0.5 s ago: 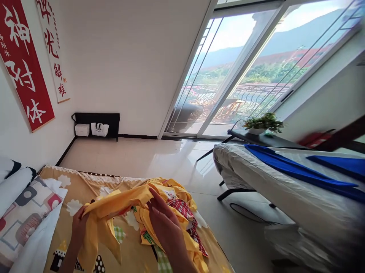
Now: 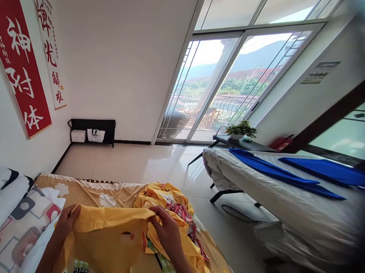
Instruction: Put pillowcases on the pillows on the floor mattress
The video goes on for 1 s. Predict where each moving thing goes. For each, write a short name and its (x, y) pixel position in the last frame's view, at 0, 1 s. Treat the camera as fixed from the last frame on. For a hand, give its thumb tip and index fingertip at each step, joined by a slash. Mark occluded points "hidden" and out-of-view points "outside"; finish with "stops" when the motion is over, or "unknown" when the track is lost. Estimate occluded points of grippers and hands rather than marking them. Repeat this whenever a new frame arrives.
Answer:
left hand: (80, 207)/(79, 217) (110, 207)/(102, 221)
right hand: (148, 212)/(147, 214) (112, 234)/(116, 237)

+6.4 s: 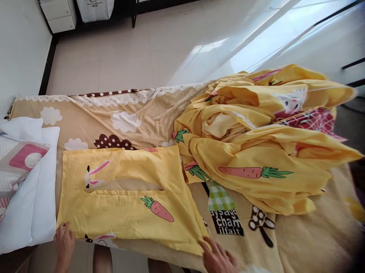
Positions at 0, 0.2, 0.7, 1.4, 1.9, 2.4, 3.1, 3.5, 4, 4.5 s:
yellow pillowcase with rabbit and carrot print: (128, 199) (127, 195) (127, 190) (129, 190) (125, 183) (118, 177) (122, 181) (121, 183) (124, 188) (122, 187)
left hand: (68, 233)/(70, 224) (104, 222)/(104, 208) (71, 215)/(66, 206) (96, 160)/(92, 151) (89, 159)/(85, 151) (89, 160)/(86, 152) (88, 160)/(85, 152) (89, 160)/(85, 152) (89, 158)/(85, 150) (122, 187)/(128, 179)

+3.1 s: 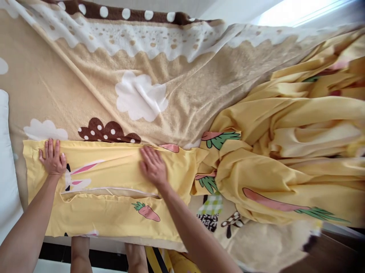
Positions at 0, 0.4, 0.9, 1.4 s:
left hand: (64, 153)/(58, 140) (64, 153)/(58, 140) (64, 152)/(57, 138) (110, 189)/(118, 180)
right hand: (141, 161)/(140, 149) (182, 169)/(192, 158) (152, 223)/(156, 210) (138, 217)/(137, 207)

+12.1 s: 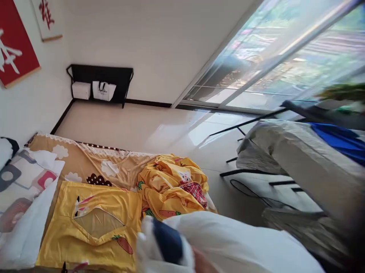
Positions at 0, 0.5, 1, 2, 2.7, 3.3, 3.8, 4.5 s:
yellow pillowcase with rabbit and carrot print: (91, 226) (91, 226) (91, 196) (87, 203) (93, 203) (97, 204) (97, 201) (112, 201)
white pillow with navy patch: (222, 246) (127, 227) (129, 232) (126, 227) (130, 229) (137, 238) (132, 223) (139, 233)
right hand: (140, 225)/(141, 229) (97, 224)/(95, 215) (95, 231)/(89, 219) (100, 250)/(92, 238) (100, 246)/(92, 244) (88, 242)/(85, 241) (111, 208)/(112, 198) (104, 210)/(100, 205)

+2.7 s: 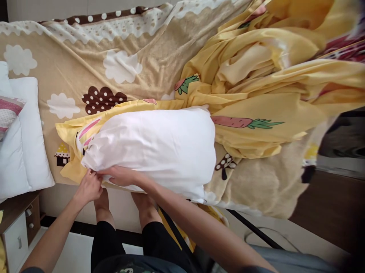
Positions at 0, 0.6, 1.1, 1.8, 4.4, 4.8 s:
yellow pillowcase with rabbit and carrot print: (86, 135) (93, 135) (93, 130) (119, 125) (96, 136) (98, 137)
white pillow with navy patch: (154, 152) (161, 154) (160, 147) (167, 152) (173, 153) (166, 153)
left hand: (100, 185)/(103, 180) (95, 180)/(93, 179) (91, 173)/(90, 174) (102, 157)/(106, 160) (127, 188)/(129, 193) (134, 187)/(136, 198)
right hand: (108, 178)/(98, 178) (95, 171)/(92, 169) (119, 134)/(120, 119) (109, 136)/(102, 132) (122, 174)/(115, 173) (136, 131)/(141, 124)

